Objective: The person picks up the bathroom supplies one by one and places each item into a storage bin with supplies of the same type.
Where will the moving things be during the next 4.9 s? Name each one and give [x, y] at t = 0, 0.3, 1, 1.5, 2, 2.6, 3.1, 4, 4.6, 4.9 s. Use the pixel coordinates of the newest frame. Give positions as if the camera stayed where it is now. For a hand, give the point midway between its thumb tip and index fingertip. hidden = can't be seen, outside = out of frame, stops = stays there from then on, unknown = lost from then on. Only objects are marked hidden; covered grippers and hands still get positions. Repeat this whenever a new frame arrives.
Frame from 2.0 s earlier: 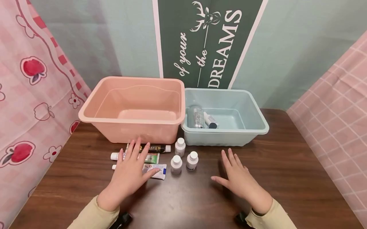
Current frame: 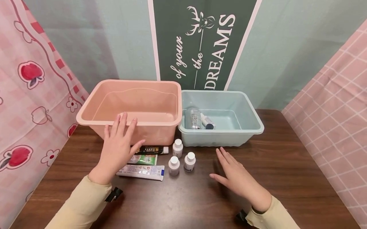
right hand: [218, 163] [213, 162] [208, 161] [206, 159] [204, 158] [201, 156] [196, 158] [192, 162] stops

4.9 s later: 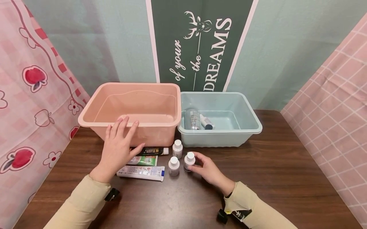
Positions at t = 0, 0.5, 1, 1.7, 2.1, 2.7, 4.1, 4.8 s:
small white plastic bottle: [189, 162] [190, 161] [192, 160] [192, 161] [193, 161] [195, 160] [206, 158] [213, 156]
right hand: [191, 163] [192, 161] [193, 162] [194, 163] [196, 161] [199, 161] [211, 159] [219, 157]

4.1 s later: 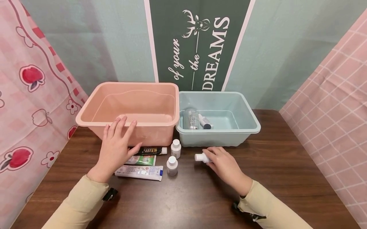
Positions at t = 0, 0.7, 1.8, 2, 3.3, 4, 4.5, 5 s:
small white plastic bottle: [204, 158] [211, 156] [218, 153] [220, 153] [224, 152] [226, 151] [226, 146] [228, 146]
right hand: [209, 159] [217, 157] [224, 154] [225, 154] [230, 153] [232, 152] [233, 148] [235, 146]

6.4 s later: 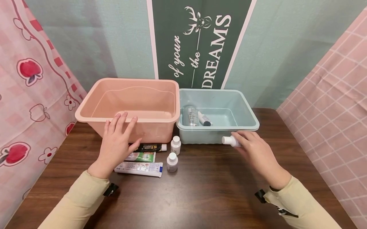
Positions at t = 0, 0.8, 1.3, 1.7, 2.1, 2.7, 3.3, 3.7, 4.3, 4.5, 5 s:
small white plastic bottle: [232, 141] [233, 138] [233, 137] [234, 136] [239, 130] [239, 124] [236, 122] [235, 122] [233, 120] [233, 119] [232, 117]
right hand: [239, 142] [240, 139] [241, 138] [242, 136] [247, 131] [247, 126] [245, 123] [244, 123] [241, 120] [240, 120] [239, 117]

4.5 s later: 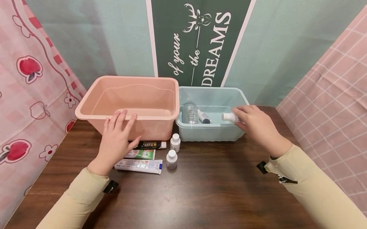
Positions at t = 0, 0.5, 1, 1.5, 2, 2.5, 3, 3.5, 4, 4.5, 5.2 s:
small white plastic bottle: [232, 117] [231, 115] [229, 113] [230, 110] [230, 112] [229, 113] [229, 111] [226, 108] stops
right hand: [239, 118] [238, 115] [237, 113] [236, 110] [237, 113] [236, 114] [235, 112] [233, 108] stops

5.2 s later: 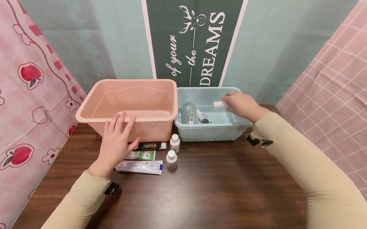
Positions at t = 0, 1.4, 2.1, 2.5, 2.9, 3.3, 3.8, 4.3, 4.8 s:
small white plastic bottle: [222, 104] [220, 101] [220, 101] [220, 100] [219, 99] [219, 98] [219, 97] [218, 95] [220, 94]
right hand: [229, 104] [227, 101] [227, 102] [226, 102] [225, 101] [225, 100] [226, 99] [225, 97] [226, 95]

